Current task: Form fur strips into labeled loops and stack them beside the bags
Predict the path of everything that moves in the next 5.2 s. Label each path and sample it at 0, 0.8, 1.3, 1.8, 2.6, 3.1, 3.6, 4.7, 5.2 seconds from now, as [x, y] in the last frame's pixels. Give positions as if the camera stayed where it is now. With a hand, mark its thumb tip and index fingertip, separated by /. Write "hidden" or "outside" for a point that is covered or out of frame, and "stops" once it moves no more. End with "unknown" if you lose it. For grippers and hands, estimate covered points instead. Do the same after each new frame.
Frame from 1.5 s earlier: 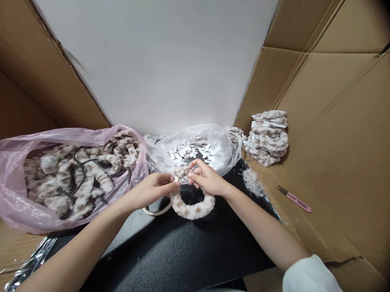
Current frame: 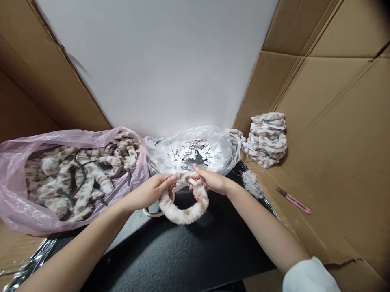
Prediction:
spotted fur loop: [183, 216] [190, 226] [228, 155] [251, 136] [273, 119] stops
left hand: [181, 178]/[173, 194] [182, 181]/[177, 200] [176, 173]/[192, 178] [168, 164]/[177, 170] [91, 171]/[85, 168] [112, 164]/[110, 157] [106, 171]/[107, 172] [129, 157]/[114, 163] [114, 149]/[96, 160]
right hand: [190, 164]/[191, 186] [188, 173]/[198, 185] [229, 135]/[231, 147] unknown

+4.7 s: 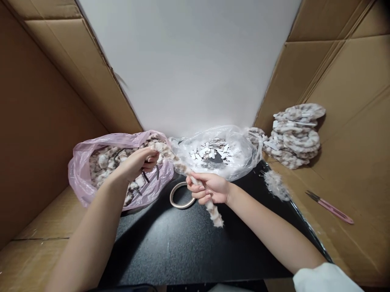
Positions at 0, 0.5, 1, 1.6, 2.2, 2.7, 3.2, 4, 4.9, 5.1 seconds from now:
spotted fur strip with dark cord: [182, 167] [183, 161] [177, 160] [192, 183] [169, 202] [216, 150] [223, 143] [183, 206] [186, 210] [186, 210]
left hand: [160, 154]/[149, 159] [149, 147]/[136, 156] [127, 144]/[115, 154] [201, 190]/[208, 170] [198, 178]/[198, 181] [183, 164]/[173, 177] [168, 151]/[159, 162] [202, 178]/[199, 177] [201, 175]/[194, 181] [200, 171]/[193, 180]
right hand: [189, 175]/[191, 182] [197, 168]/[207, 175] [196, 168]/[209, 175] [192, 177]/[198, 188] [207, 175]/[209, 176] [273, 125]/[276, 126] [285, 121]/[285, 124] [196, 169]/[196, 176] [194, 179]/[195, 173] [198, 178]/[200, 165]

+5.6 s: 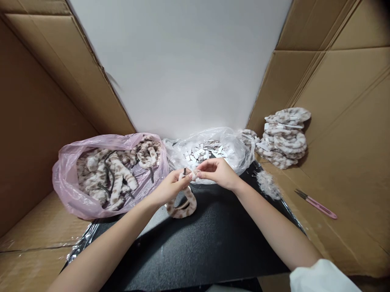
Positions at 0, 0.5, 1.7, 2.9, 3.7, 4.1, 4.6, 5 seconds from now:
right hand: [195, 178]/[195, 172] [193, 180]/[194, 174] [193, 181]/[192, 178] [193, 180]/[189, 177] [194, 174]/[191, 173] stops

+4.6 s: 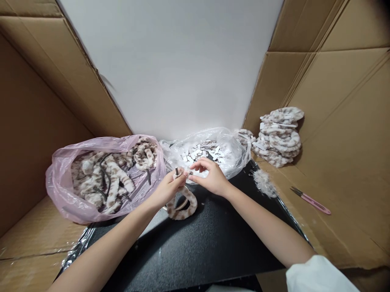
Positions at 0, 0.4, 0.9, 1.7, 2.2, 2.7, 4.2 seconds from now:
spotted fur strip with dark cord: [181, 215] [183, 216] [185, 216] [172, 221] [182, 227] [183, 239] [185, 179]
left hand: [191, 172]/[182, 180] [191, 172]/[182, 181] [191, 173]/[187, 184] [194, 181]/[184, 194] [191, 177]/[194, 191] [197, 182]/[191, 194] [115, 140]/[122, 137]
right hand: [189, 178]/[189, 171] [188, 177]/[188, 175] [189, 172]/[188, 170] [202, 156]/[202, 155] [191, 171]/[192, 168] [186, 175]/[185, 172] [183, 179]/[190, 193]

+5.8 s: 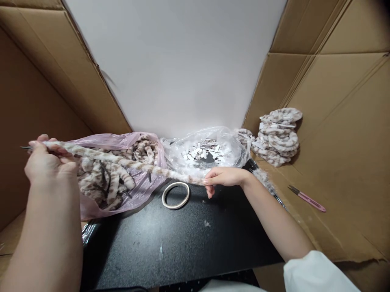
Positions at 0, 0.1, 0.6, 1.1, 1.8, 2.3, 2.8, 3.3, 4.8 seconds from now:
spotted fur strip with dark cord: [129, 164] [128, 163] [174, 201] [134, 208] [113, 212] [114, 213] [113, 213] [115, 212] [108, 215]
right hand: [201, 186]/[211, 194] [203, 186]/[214, 194] [192, 178]/[203, 188] [224, 185]/[223, 185] [240, 210]/[234, 199] [191, 245]/[189, 215] [251, 184]/[234, 177] [185, 286]/[181, 236] [234, 195]/[237, 178]

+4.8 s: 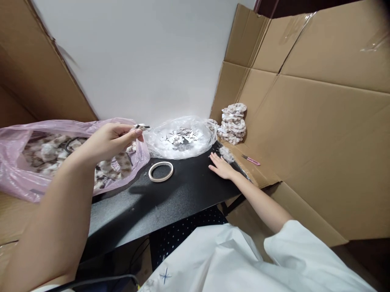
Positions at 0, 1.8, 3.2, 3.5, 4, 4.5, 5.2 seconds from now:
spotted fur strip with dark cord: [110, 176] hidden [126, 198] [123, 194] [127, 197] [139, 193] [180, 204]
right hand: [208, 165]/[209, 155] [214, 163]/[213, 152] [177, 197]/[171, 179] [158, 214]/[150, 192] [205, 172]/[204, 160] [201, 161]/[195, 155] [193, 160]/[191, 162]

